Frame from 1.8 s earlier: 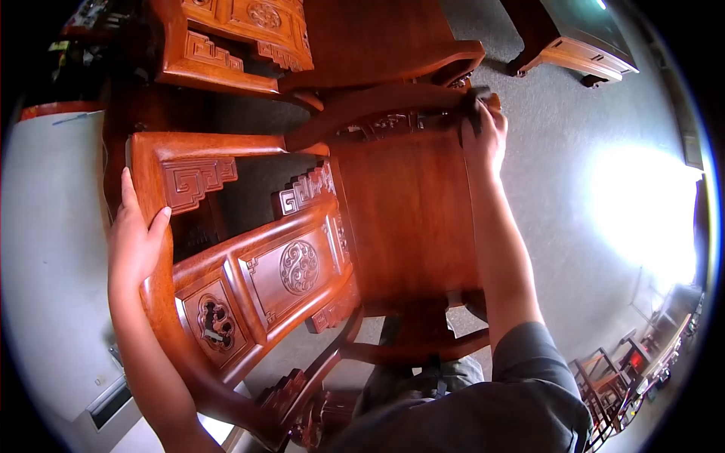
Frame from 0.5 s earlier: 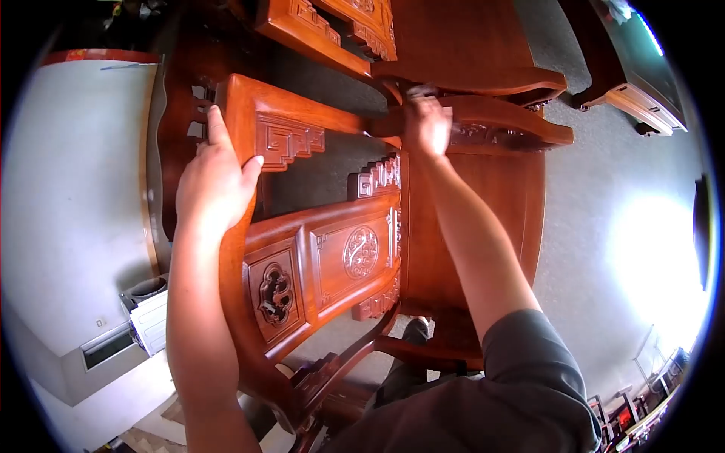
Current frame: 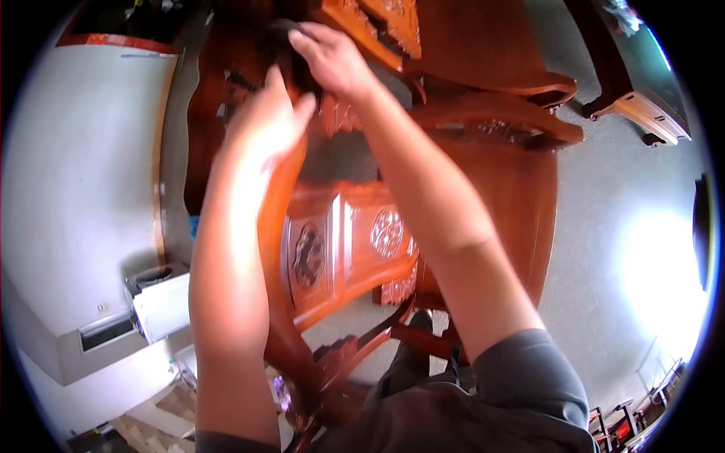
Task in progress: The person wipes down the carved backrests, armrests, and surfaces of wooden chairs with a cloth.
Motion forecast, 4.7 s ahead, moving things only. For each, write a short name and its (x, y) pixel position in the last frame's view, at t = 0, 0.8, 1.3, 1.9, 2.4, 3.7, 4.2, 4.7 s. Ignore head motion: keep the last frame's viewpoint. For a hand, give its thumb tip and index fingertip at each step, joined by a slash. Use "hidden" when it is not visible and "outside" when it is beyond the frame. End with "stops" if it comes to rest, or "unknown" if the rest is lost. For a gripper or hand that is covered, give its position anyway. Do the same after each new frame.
dark brown cloth: (283, 48) (277, 362) (241, 363) (347, 370) (322, 294) (354, 266) (357, 262) (378, 252)
left hand: (304, 99)/(277, 70) (291, 229)/(288, 194) (273, 215)/(289, 181) (294, 217)/(288, 182) (290, 224)/(289, 199) (283, 222)/(287, 203) stops
right hand: (291, 36)/(288, 33) (295, 395)/(274, 386) (258, 378)/(240, 366) (337, 392)/(333, 382) (309, 342)/(312, 309) (351, 280)/(350, 268) (355, 280)/(354, 267) (376, 262)/(380, 257)

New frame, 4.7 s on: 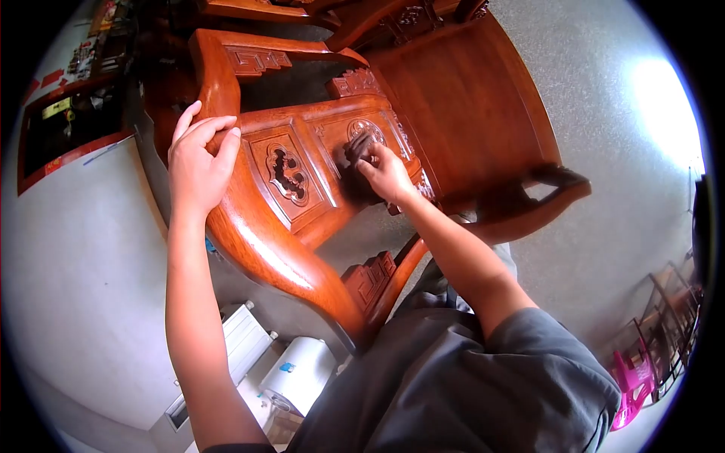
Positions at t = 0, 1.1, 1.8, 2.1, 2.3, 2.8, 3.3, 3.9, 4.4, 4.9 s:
dark brown cloth: (358, 152) (421, 173) (385, 157) (382, 167) (362, 146) (312, 179) (308, 168) (308, 172) (312, 166) (304, 160)
right hand: (360, 161)/(364, 157) (403, 162)/(417, 178) (381, 165)/(390, 162) (372, 155)/(383, 158) (357, 162)/(367, 164) (288, 217)/(290, 208) (273, 195)/(287, 191) (295, 205)/(299, 199) (284, 195)/(290, 199) (283, 191)/(289, 192)

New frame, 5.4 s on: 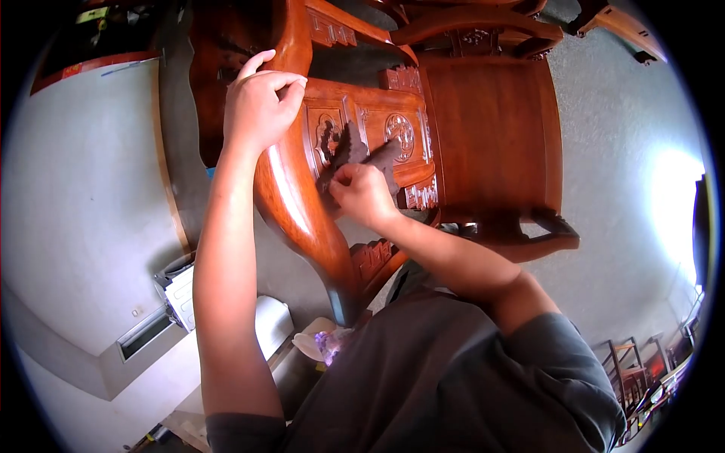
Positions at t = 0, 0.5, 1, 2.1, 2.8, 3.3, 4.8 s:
dark brown cloth: (357, 156) (351, 142) (358, 126) (358, 119) (367, 122) (362, 127) (367, 160)
right hand: (332, 181)/(334, 182) (318, 137)/(322, 139) (320, 144)/(325, 145) (315, 126)/(321, 130) (317, 121)/(321, 124) (327, 156)/(332, 158) (328, 176)/(330, 173)

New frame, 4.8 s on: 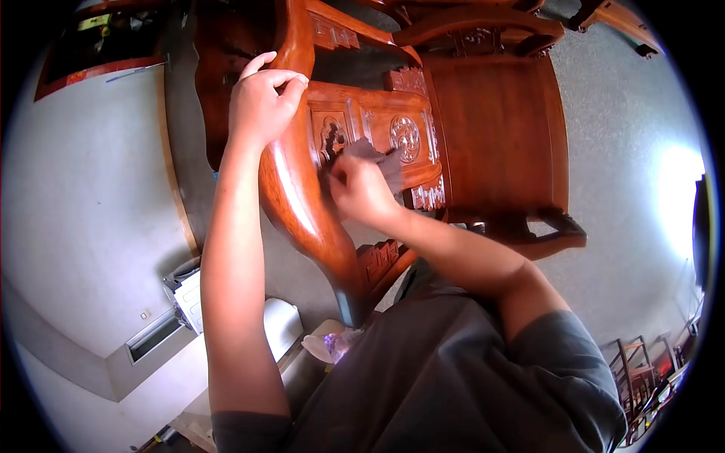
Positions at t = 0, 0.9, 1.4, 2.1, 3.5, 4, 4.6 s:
dark brown cloth: (372, 161) (373, 143) (362, 120) (366, 146) (375, 159) (369, 152) (386, 149)
right hand: (334, 178)/(336, 175) (314, 128)/(325, 128) (313, 116)/(325, 121) (322, 169)/(332, 173) (341, 175)/(349, 177) (337, 174)/(345, 173) (360, 179)/(367, 177)

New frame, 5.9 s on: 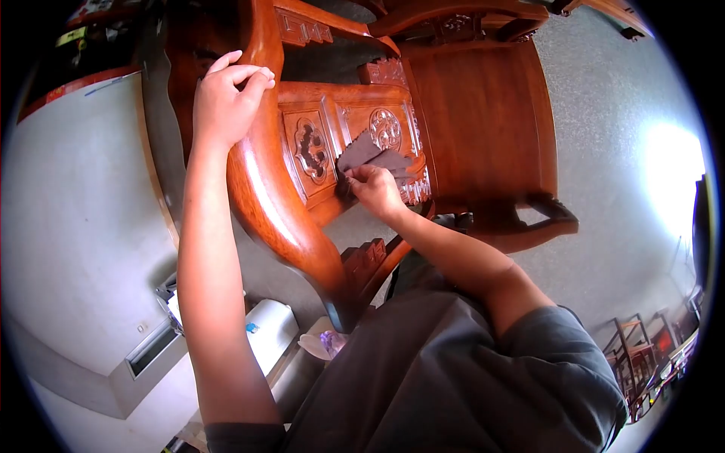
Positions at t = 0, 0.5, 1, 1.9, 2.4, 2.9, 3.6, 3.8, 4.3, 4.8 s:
dark brown cloth: (369, 157) (360, 146) (365, 134) (363, 119) (365, 107) (357, 101) (376, 142) (361, 117) (377, 164) (385, 171)
right hand: (347, 179)/(349, 179) (340, 155)/(342, 154) (346, 162)/(347, 166) (337, 140)/(342, 144) (328, 111)/(331, 112) (329, 112)/(335, 112) (330, 121)/(335, 125) (332, 125)/(337, 128) (345, 180)/(348, 183) (353, 193)/(353, 185)

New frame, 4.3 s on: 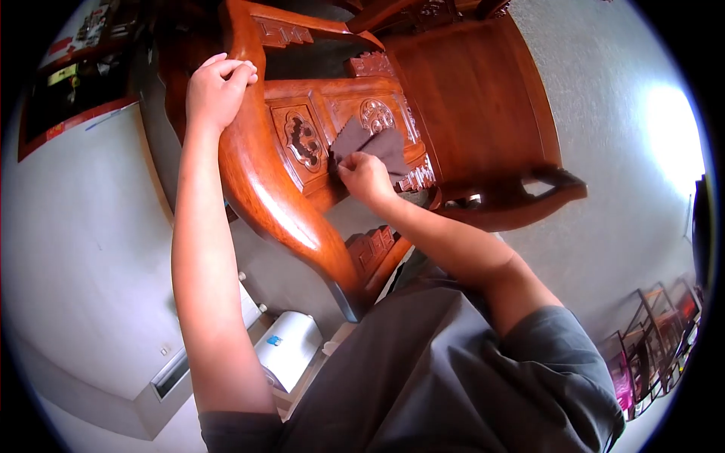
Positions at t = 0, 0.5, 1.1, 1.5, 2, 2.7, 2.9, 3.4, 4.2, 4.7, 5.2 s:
dark brown cloth: (369, 148) (379, 154) (387, 157) (377, 143) (381, 144) (366, 135) (372, 145) (370, 130) (374, 120) (371, 112) (364, 103)
left hand: (246, 66)/(247, 72) (246, 65)/(247, 71) (247, 66)/(246, 71) (247, 64)/(247, 71) (247, 64)/(248, 70) (243, 73)/(243, 67) (273, 138)/(271, 131) (261, 129)/(264, 124) (258, 125)/(260, 122) stops
right hand: (340, 168)/(345, 171) (350, 180)/(349, 172) (348, 171)/(354, 169) (346, 170)/(355, 167) (343, 166)/(350, 164) (343, 166)/(349, 164) (342, 164)/(347, 161) (344, 163)/(350, 162) (318, 108)/(324, 108) (316, 102)/(322, 103) (313, 98)/(321, 99)

